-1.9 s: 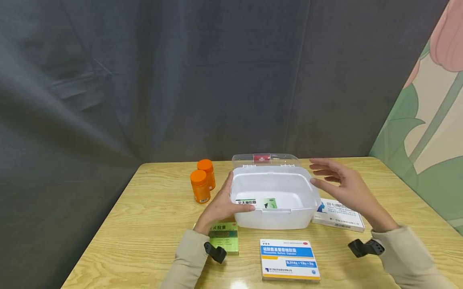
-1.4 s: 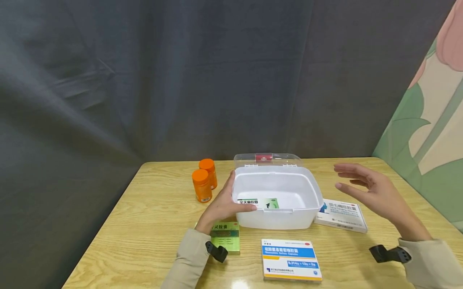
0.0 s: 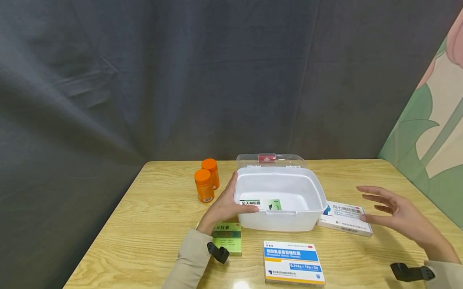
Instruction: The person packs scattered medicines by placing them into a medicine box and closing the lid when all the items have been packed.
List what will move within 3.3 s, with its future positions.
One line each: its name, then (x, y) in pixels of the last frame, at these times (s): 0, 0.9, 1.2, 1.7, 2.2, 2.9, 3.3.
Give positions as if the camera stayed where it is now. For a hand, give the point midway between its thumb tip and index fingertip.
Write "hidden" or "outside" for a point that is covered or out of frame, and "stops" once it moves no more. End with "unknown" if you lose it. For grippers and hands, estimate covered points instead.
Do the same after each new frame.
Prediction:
right hand: (366, 202) (362, 207) (363, 210) (360, 213) (357, 215) (357, 220) (360, 218)

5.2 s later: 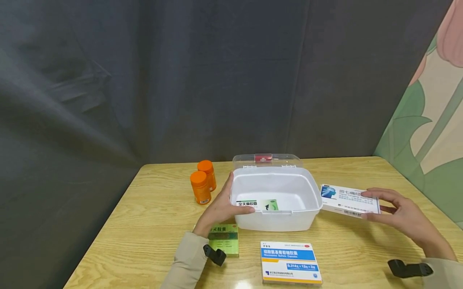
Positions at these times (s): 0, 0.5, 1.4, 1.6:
white medicine carton with blue head graphic: (350, 201) (351, 201) (354, 195) (355, 192)
right hand: (368, 204) (369, 203) (375, 198) (378, 196)

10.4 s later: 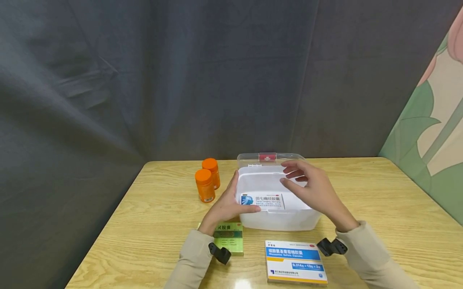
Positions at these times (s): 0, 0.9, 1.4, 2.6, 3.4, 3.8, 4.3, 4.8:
right hand: (287, 174) (314, 189) (325, 203) (324, 235) (316, 248) (314, 255) (316, 265) (315, 267)

